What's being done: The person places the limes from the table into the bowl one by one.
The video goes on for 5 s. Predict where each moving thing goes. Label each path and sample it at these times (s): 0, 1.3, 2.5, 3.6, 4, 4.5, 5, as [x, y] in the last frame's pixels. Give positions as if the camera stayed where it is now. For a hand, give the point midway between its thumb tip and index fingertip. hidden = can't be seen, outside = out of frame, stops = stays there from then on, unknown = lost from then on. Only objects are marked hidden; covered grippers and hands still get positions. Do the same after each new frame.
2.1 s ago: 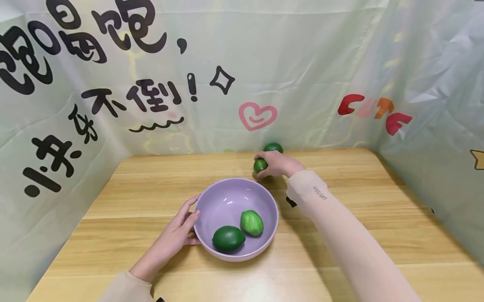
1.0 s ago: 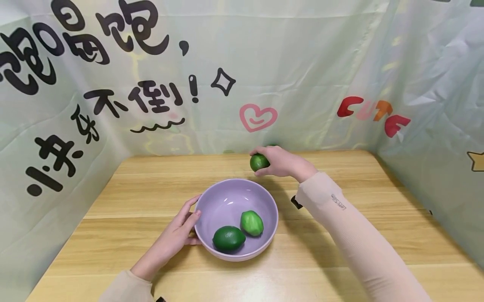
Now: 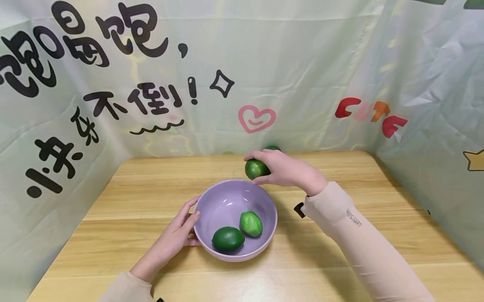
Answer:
glossy mottled green lime: [257, 169] [252, 183] [246, 194] [244, 200] [244, 201] [244, 202] [244, 206]
right hand: [252, 172] [246, 189] [240, 199] [241, 206] [240, 206] [240, 208] [239, 212]

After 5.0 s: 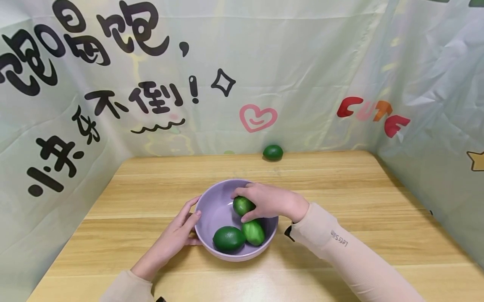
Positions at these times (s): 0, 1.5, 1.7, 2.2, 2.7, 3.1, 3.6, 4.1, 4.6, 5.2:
right hand: [240, 211] [240, 215] [241, 214] [241, 208] [243, 203] [243, 197] [244, 189] [248, 178] [253, 172] [260, 165]

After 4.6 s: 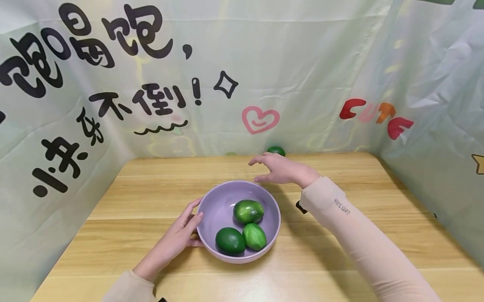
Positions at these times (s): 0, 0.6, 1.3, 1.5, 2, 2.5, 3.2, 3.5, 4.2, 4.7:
dark green lime: [275, 153] [275, 153] [275, 153] [275, 153] [275, 153] [270, 155] [270, 159] [273, 162] [272, 164] [273, 167]
right hand: [255, 174] [262, 167] [268, 162] [269, 162] [270, 162] [270, 161] [272, 161] [274, 166] [274, 167] [274, 170]

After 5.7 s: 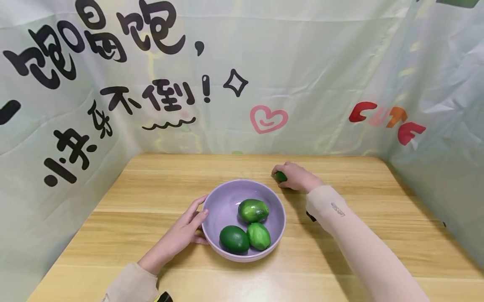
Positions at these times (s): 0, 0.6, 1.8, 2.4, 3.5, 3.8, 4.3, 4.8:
dark green lime: [281, 177] [283, 183] [281, 179] [273, 178] [244, 189] [238, 194] [235, 200] [230, 205]
right hand: [280, 181] [280, 186] [276, 183] [268, 182] [240, 194] [235, 199] [233, 205] [228, 211]

